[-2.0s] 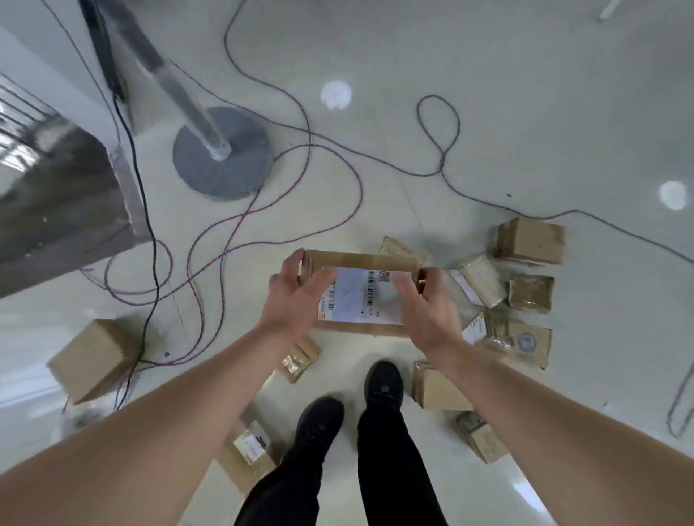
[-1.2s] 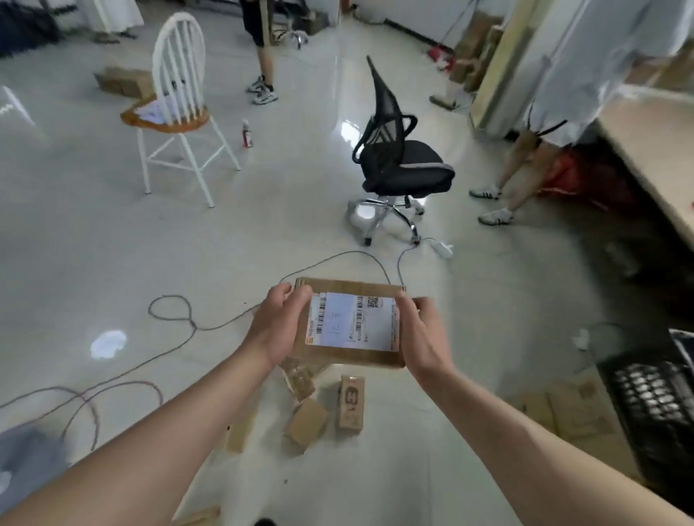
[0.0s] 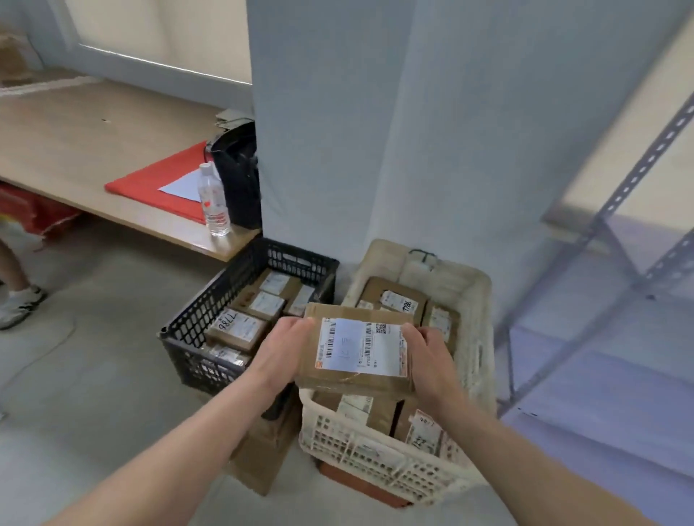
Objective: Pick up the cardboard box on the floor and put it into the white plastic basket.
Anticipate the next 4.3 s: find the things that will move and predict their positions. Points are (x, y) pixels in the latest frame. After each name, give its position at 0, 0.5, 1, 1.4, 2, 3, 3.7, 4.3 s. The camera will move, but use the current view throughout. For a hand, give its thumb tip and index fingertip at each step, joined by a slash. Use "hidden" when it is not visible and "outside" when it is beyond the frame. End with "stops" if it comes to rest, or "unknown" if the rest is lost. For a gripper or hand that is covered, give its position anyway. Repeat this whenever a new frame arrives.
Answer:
flat cardboard box with bluish-white label: (357, 349) (407, 325) (401, 327) (389, 343) (374, 347) (383, 320) (383, 320) hidden
left hand: (313, 316)/(318, 329) (381, 294)/(374, 300) (386, 309)/(372, 318) (380, 329)/(362, 326) (374, 352)/(362, 355) (342, 290)/(331, 290) (60, 507)/(44, 500) unknown
right hand: (405, 321)/(405, 333) (440, 319)/(439, 326) (419, 319)/(417, 333) (401, 337)/(398, 349) (379, 354)/(382, 355) (364, 289)/(367, 277) (146, 433)/(151, 380) unknown

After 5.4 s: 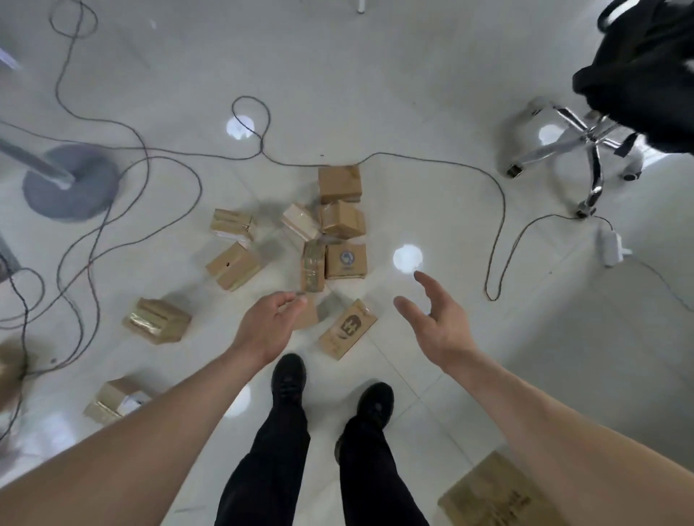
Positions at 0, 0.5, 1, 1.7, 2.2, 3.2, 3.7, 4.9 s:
long cardboard box with dark logo, marked 7786: (347, 329) (347, 329) (348, 322) (361, 327) (432, 308) hidden hidden hidden
left hand: (303, 296)/(305, 299) (315, 313)/(316, 326) (324, 323)/(330, 329) (338, 309)/(342, 318) (414, 262)/(409, 283) unknown
right hand: (397, 296)/(417, 269) (355, 299)/(366, 287) (358, 301)/(368, 298) (385, 310)/(383, 315) (504, 315)/(494, 319) unknown

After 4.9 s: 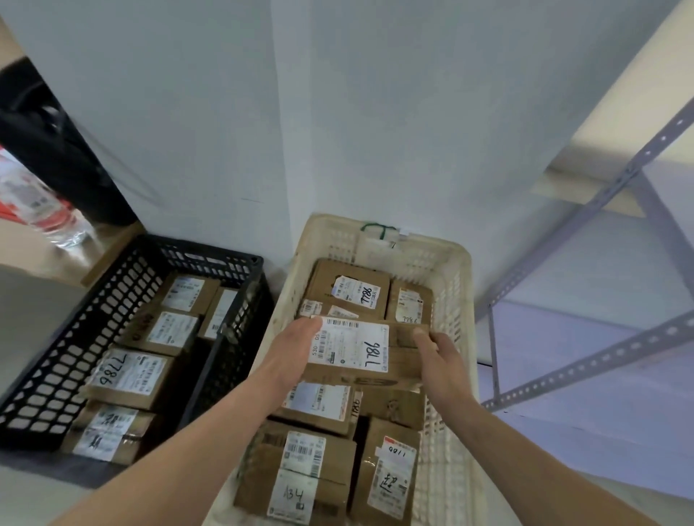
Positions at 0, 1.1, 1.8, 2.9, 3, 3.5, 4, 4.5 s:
long cardboard box with dark logo, marked 7786: (363, 351) (410, 306) (420, 296) (413, 289) (412, 287) (425, 296) stops
left hand: (316, 319)/(337, 337) (386, 315)/(391, 325) (418, 326)/(421, 326) (361, 322)/(352, 306) (357, 316)/(348, 299) (329, 290)/(316, 252) (215, 325)/(174, 264) outside
right hand: (417, 329)/(417, 334) (421, 294)/(433, 265) (413, 316)/(418, 285) (385, 306)/(403, 283) (378, 299)/(397, 278) (336, 268)/(358, 249) (259, 303)/(277, 244) outside

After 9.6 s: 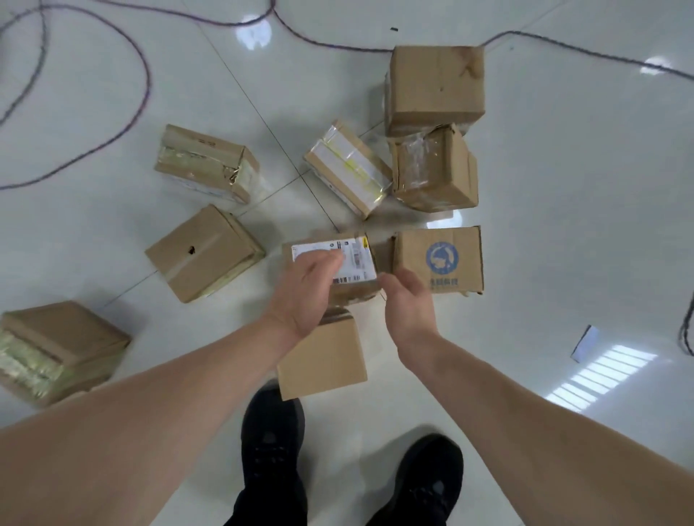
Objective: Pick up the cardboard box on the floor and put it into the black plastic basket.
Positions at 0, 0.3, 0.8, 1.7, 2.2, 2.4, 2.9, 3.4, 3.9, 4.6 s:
small taped cardboard box with yellow-cornered label: (334, 268) (332, 279) (349, 279) hidden hidden hidden hidden hidden hidden hidden
left hand: (344, 255)/(352, 275) (300, 254)/(314, 271) (288, 232)/(328, 265) unknown
right hand: (378, 275)/(386, 269) (361, 264)/(363, 270) (443, 256)/(401, 275) unknown

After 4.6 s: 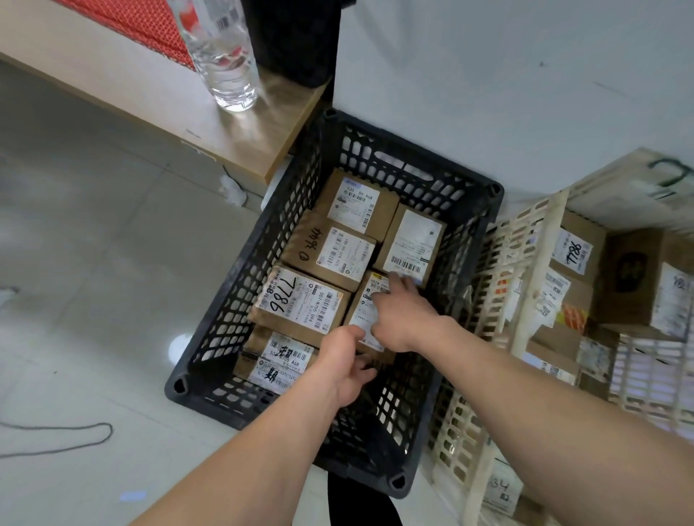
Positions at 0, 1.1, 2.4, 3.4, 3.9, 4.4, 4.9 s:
small taped cardboard box with yellow-cornered label: (372, 314) (371, 316) outside hidden hidden hidden hidden
left hand: (365, 342)/(370, 334) (358, 342)/(345, 330) outside unknown
right hand: (381, 324)/(377, 298) (377, 316)/(368, 299) outside unknown

